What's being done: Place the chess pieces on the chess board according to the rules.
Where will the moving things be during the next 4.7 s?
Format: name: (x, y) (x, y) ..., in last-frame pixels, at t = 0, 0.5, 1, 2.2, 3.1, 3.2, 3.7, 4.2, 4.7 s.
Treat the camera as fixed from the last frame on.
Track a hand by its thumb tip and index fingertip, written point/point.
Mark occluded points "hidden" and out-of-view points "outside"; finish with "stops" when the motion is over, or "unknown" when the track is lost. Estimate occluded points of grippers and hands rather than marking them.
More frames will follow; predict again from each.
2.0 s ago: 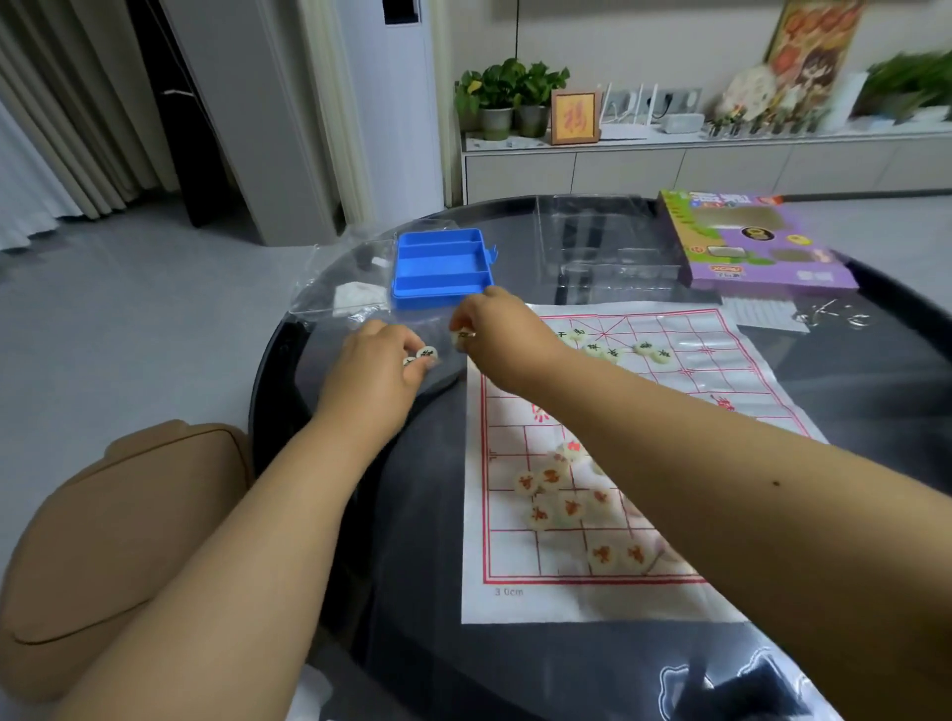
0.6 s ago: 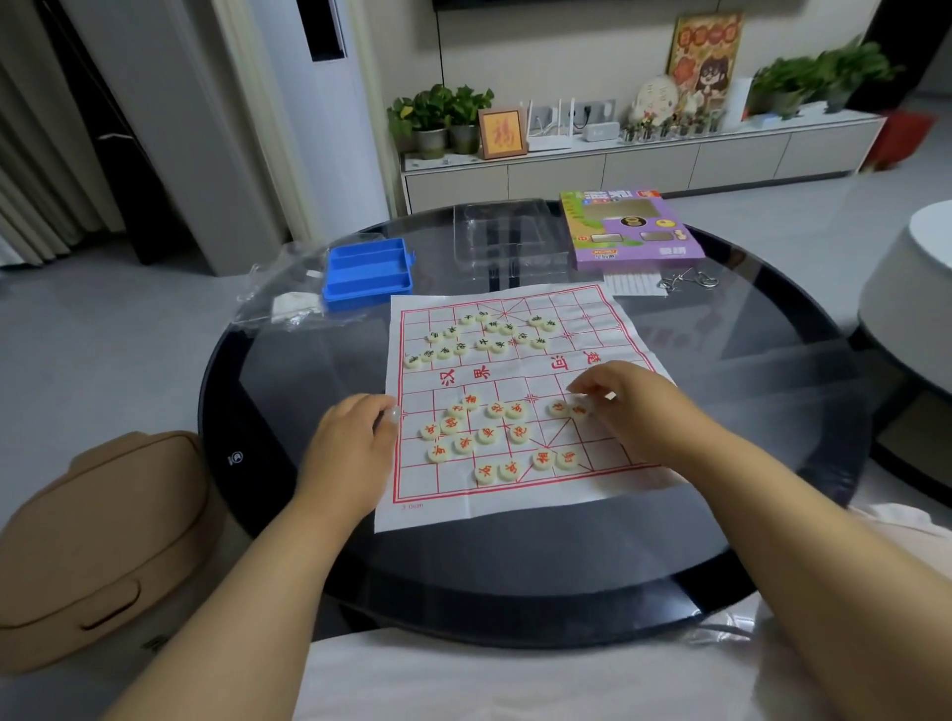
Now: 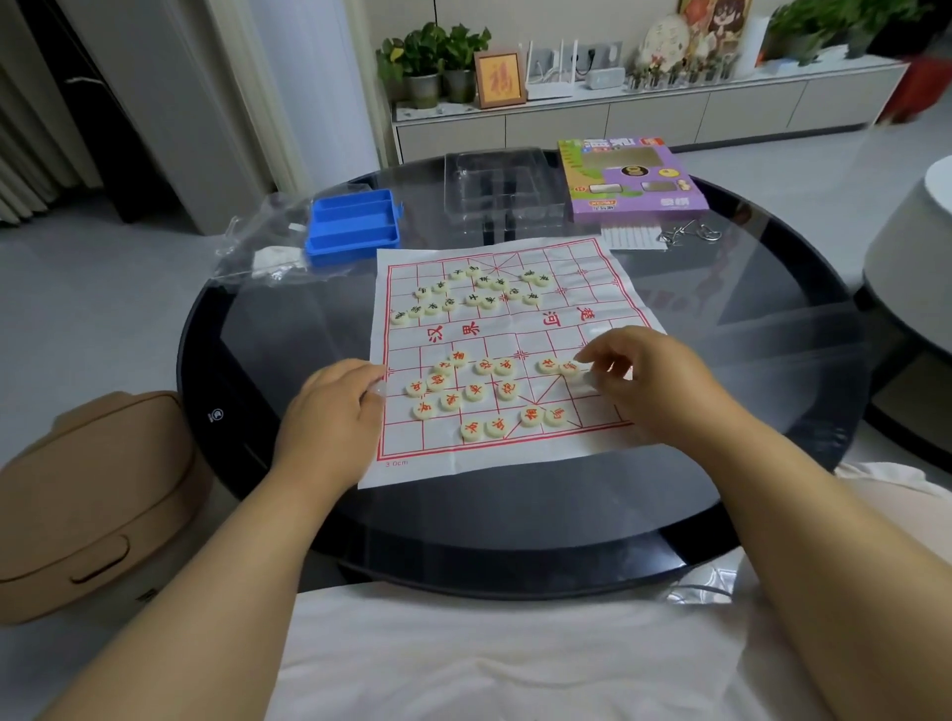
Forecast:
red-marked elephant chess piece: (531, 416) (531, 416) (531, 416) (613, 406) (615, 419) stops
red-marked advisor chess piece: (547, 364) (547, 364) (547, 364) (547, 364) (547, 364) (550, 365) (576, 417) (578, 426) (578, 426)
right hand: (589, 367)/(575, 355) (555, 403)/(546, 391) (503, 423)/(508, 393) (615, 412)/(599, 403) (548, 361)/(542, 344) (539, 365)/(537, 345) (577, 420)/(565, 410) (560, 402)/(556, 386) (463, 368)/(444, 355)

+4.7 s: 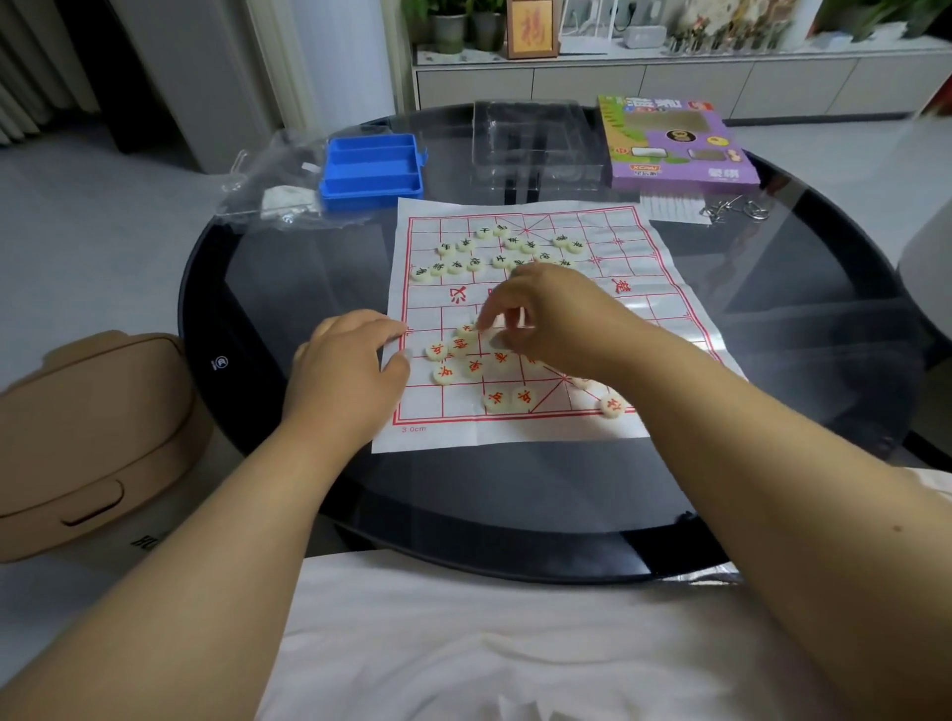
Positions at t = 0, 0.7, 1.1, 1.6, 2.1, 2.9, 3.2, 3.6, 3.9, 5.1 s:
red-marked general chess piece: (460, 345) (521, 333) (575, 395) (569, 407) stops
red-marked horse chess piece: (604, 344) (604, 344) (604, 344) (604, 344) (604, 344) (608, 342) (638, 328) (686, 368) (691, 395) hidden
right hand: (490, 334)/(470, 318) (522, 338)/(511, 320) (572, 401)/(557, 379) (568, 413)/(551, 389) (642, 315)/(625, 310) (603, 344)/(599, 327) (635, 329)/(631, 321) (688, 379)/(671, 367) (699, 403)/(671, 388) (583, 360)/(574, 345)

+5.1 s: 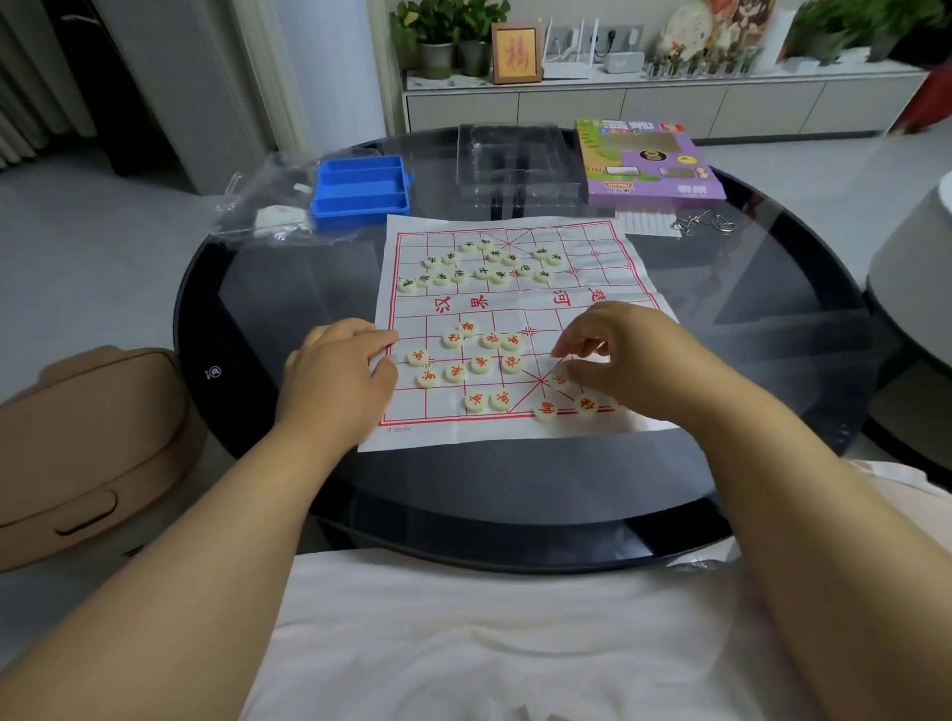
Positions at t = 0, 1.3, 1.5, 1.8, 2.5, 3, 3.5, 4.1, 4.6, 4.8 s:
red-marked chariot chess piece: (455, 372) (457, 282) (462, 274) (615, 290) (700, 392) hidden hidden hidden hidden hidden
red-marked advisor chess piece: (452, 337) (452, 337) (452, 337) (452, 337) (452, 337) (452, 337) (452, 337) (452, 337) (462, 329) (498, 363)
right hand: (558, 363)/(550, 349) (438, 293)/(457, 258) (442, 287)/(465, 252) (600, 307)/(608, 289) (708, 405)/(688, 391) (623, 408)/(610, 379) (533, 406)/(532, 376) (489, 325)/(478, 314) (458, 336)/(450, 318) (494, 369)/(480, 357)

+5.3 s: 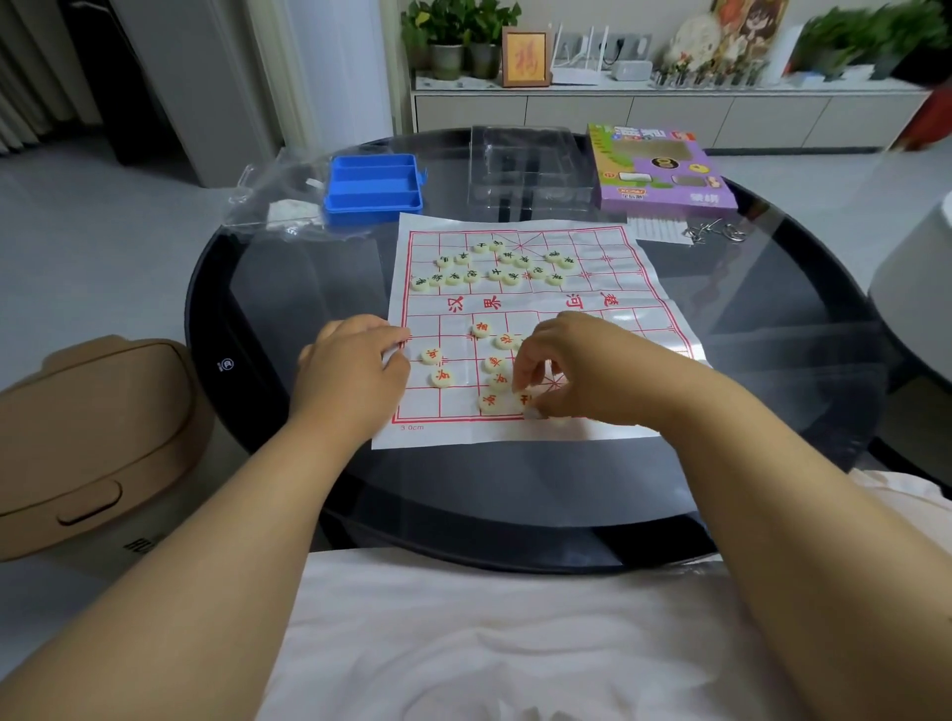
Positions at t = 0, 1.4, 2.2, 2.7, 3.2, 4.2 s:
red-marked elephant chess piece: (480, 329) (481, 327) (492, 385) (483, 413) stops
red-marked horse chess piece: (572, 383) (572, 383) (572, 383) (572, 383) (572, 383) (462, 392)
left hand: (400, 341)/(401, 323) (399, 340)/(401, 323) (398, 339)/(401, 322) (398, 339)/(403, 323) (397, 338)/(402, 324) (379, 337)/(401, 323)
right hand: (523, 406)/(508, 385) (474, 325)/(475, 312) (485, 388)/(471, 374) (475, 412)/(463, 391) (562, 301)/(552, 297) (455, 398)/(444, 380)

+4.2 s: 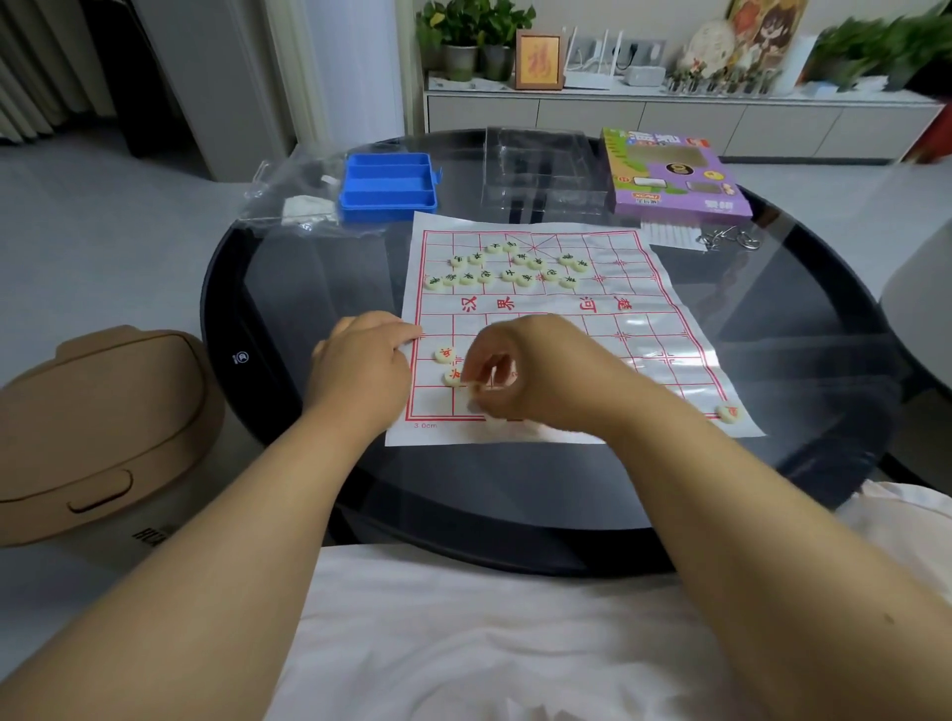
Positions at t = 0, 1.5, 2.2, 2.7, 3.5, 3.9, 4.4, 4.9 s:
red-marked horse chess piece: (476, 391) (446, 416) stops
red-marked chariot chess piece: hidden (507, 356) (414, 407) (413, 415) stops
red-marked cannon chess piece: (544, 361) (544, 361) (544, 361) (544, 361) (544, 361) (548, 360) (666, 327) (667, 353)
left hand: (394, 334)/(415, 321) (398, 326)/(413, 320) (375, 318)/(401, 305) (391, 322)/(407, 311) (393, 322)/(409, 320) (396, 325)/(410, 322) stops
right hand: (470, 397)/(459, 378) (495, 349)/(520, 343) (410, 408)/(408, 394) (485, 304)/(479, 299) (560, 359)/(537, 341) (552, 364)/(536, 347) (654, 331)/(662, 324) (671, 358)/(657, 348)

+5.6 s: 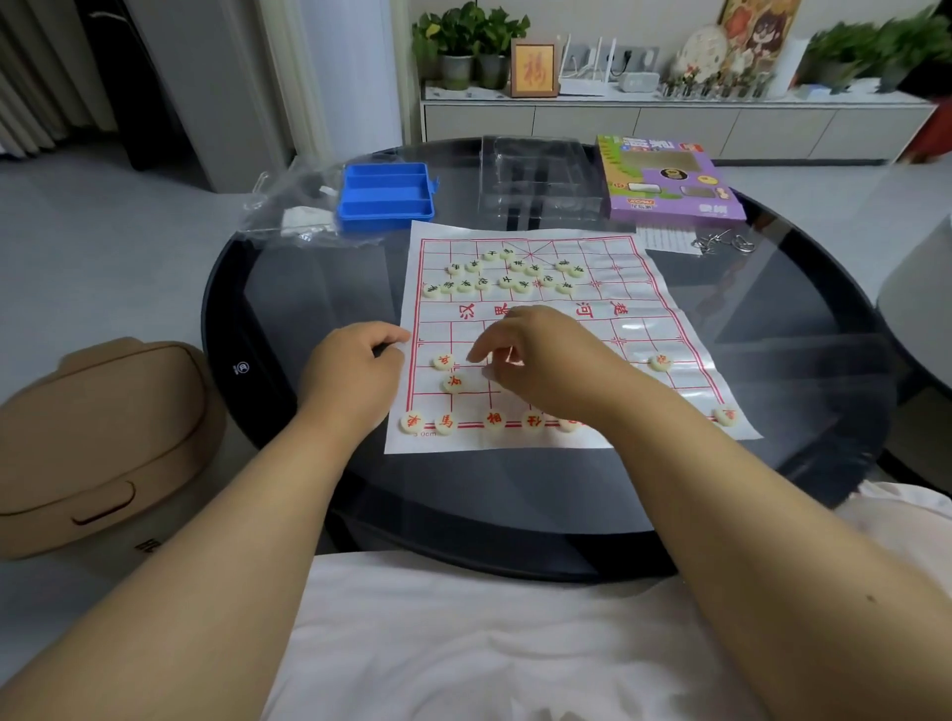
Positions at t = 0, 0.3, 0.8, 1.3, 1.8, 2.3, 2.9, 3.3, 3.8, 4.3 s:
red-marked cannon chess piece: (515, 347) (515, 347) (515, 347) (519, 347) (474, 356) (456, 362) stops
red-marked soldier chess piece: (443, 361) (443, 361) (443, 361) (443, 361) (443, 361) (443, 361) (425, 364) (418, 342) stops
left hand: (389, 334)/(408, 328) (392, 333)/(410, 334) (413, 334)/(423, 335) (429, 329)/(444, 328) (407, 312)/(434, 341) (396, 309)/(423, 339) (373, 297)/(407, 325) (373, 297)/(403, 318) (403, 309)/(424, 339) (398, 308)/(420, 337)
right hand: (485, 361)/(462, 350) (520, 336)/(493, 335) (585, 325)/(541, 331) (511, 344)/(515, 333) (472, 353)/(466, 344) (457, 358)/(447, 344) (416, 354)/(423, 339) (416, 333)/(422, 319) (517, 327)/(511, 317) (531, 351)/(519, 337)

